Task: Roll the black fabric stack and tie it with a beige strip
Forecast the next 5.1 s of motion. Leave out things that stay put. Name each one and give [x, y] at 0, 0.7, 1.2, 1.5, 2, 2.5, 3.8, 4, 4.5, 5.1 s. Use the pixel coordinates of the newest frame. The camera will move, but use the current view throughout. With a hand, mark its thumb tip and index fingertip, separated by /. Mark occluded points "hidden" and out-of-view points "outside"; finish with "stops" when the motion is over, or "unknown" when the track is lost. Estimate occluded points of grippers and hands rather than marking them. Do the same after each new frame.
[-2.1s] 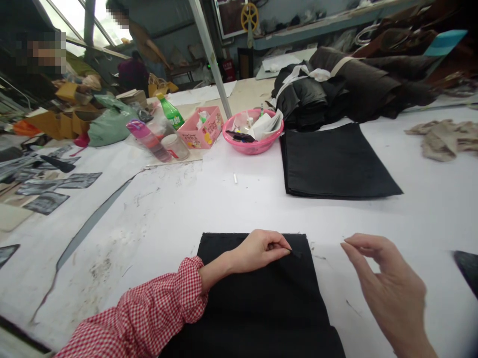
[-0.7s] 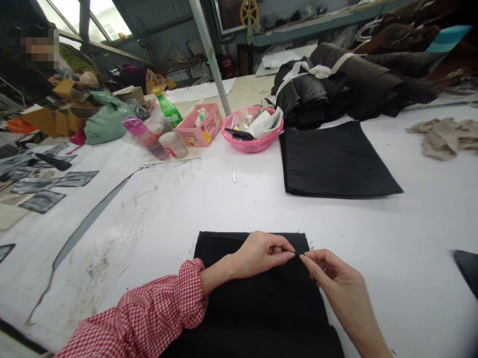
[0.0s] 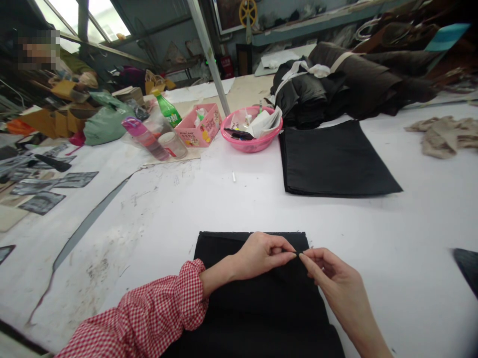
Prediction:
left hand: [295, 258]/[293, 257] [292, 258]/[294, 259] [291, 263]/[292, 262] [291, 264]/[292, 263] [289, 262]/[289, 262] [290, 263]/[291, 263] [288, 263]/[289, 264] [288, 264]/[290, 264] [289, 267]/[291, 267] [292, 270]/[291, 268]
right hand: [302, 257]/[304, 259] [301, 258]/[302, 250] [299, 260]/[296, 254] [300, 260]/[299, 255] [297, 261]/[296, 256] [302, 262]/[300, 259] [297, 261]/[296, 259] [298, 261]/[298, 260] [298, 262]/[297, 263] [304, 269]/[307, 265]

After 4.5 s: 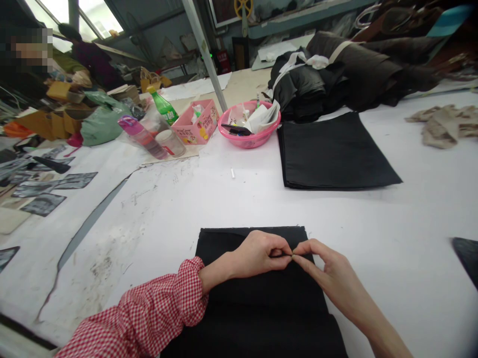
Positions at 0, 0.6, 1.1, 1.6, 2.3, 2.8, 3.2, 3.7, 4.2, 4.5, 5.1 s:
black fabric sheet: [253, 298] [253, 299] [253, 299] [253, 300] [250, 297] [250, 296] [252, 299] [252, 306] [252, 310] stops
left hand: [289, 260]/[290, 260] [291, 263]/[290, 261] [292, 264]/[292, 263] [291, 271]/[292, 268] [293, 256]/[287, 256] [292, 254]/[287, 254] [286, 246]/[288, 234] [294, 260]/[294, 255] [294, 261]/[290, 261] [293, 260]/[292, 258] [294, 262]/[290, 264]
right hand: [297, 255]/[296, 256] [303, 261]/[306, 257] [297, 261]/[298, 259] [301, 266]/[306, 269] [312, 250]/[304, 249] [297, 253]/[297, 251] [303, 252]/[302, 256] [301, 261]/[301, 261] [299, 267]/[298, 266] [301, 265]/[299, 265] [297, 267]/[297, 266]

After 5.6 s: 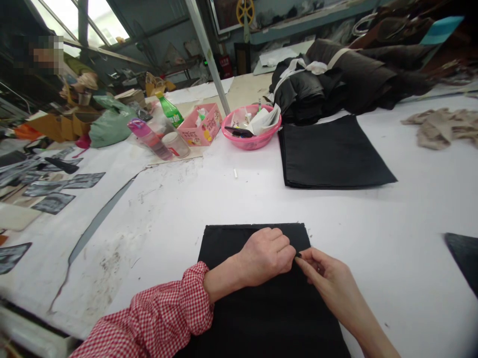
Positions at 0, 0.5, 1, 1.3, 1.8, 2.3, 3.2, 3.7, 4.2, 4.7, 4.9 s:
black fabric sheet: [256, 296] [256, 295] [255, 295] [257, 293] [259, 285] [260, 284] [260, 281] [259, 280] stops
left hand: [294, 253]/[286, 258] [292, 251]/[292, 245] [286, 238]/[292, 230] [286, 242]/[291, 231] [282, 231]/[285, 228] [283, 237]/[285, 237] [282, 236]/[288, 229] [282, 236]/[289, 230] [286, 237]/[294, 228] stops
right hand: [297, 258]/[299, 266] [302, 258]/[301, 261] [305, 256]/[304, 261] [313, 249]/[312, 253] [306, 235]/[311, 241] [304, 229]/[304, 222] [308, 233]/[297, 230] [310, 233]/[297, 229] [311, 233]/[296, 228] [310, 232]/[303, 229] [312, 234]/[303, 229]

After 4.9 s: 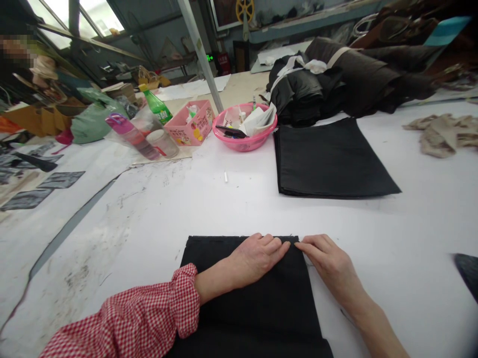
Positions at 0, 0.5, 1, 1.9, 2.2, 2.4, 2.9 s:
right hand: [306, 251]/[296, 245] [309, 249]/[302, 243] [307, 250]/[299, 246] [312, 252]/[302, 242] [311, 257]/[299, 244] [310, 259]/[295, 244] [317, 254]/[305, 245]

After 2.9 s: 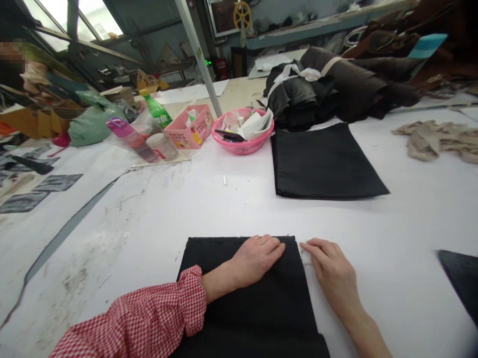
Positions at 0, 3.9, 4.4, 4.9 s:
black fabric sheet: [240, 304] [252, 307] stops

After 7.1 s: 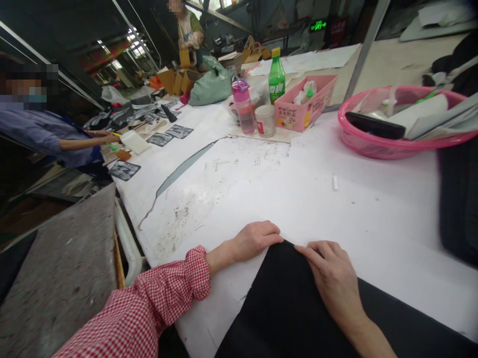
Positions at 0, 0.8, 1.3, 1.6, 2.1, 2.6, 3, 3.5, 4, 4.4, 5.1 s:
black fabric sheet: [320, 328] [320, 327] [319, 329] [319, 329] [320, 329] [318, 328] [311, 327] [317, 335] [317, 335] [314, 336] [314, 340]
left hand: [279, 240]/[282, 241] [279, 242]/[282, 242] [280, 243]/[285, 241] [280, 244]/[285, 242] [279, 243]/[285, 241] [275, 242]/[280, 239] [274, 240]/[279, 237] [285, 252]/[292, 246] [285, 254]/[297, 247] [290, 254]/[300, 246] [299, 264]/[310, 258]
right hand: [306, 254]/[297, 247] [306, 255]/[295, 245] [306, 255]/[295, 245] [306, 254]/[296, 244] [308, 257]/[294, 244] [306, 258]/[293, 244] [304, 258]/[292, 245] [311, 258]/[303, 245] [319, 266]/[306, 253] [318, 266]/[305, 252] [328, 269]/[321, 263]

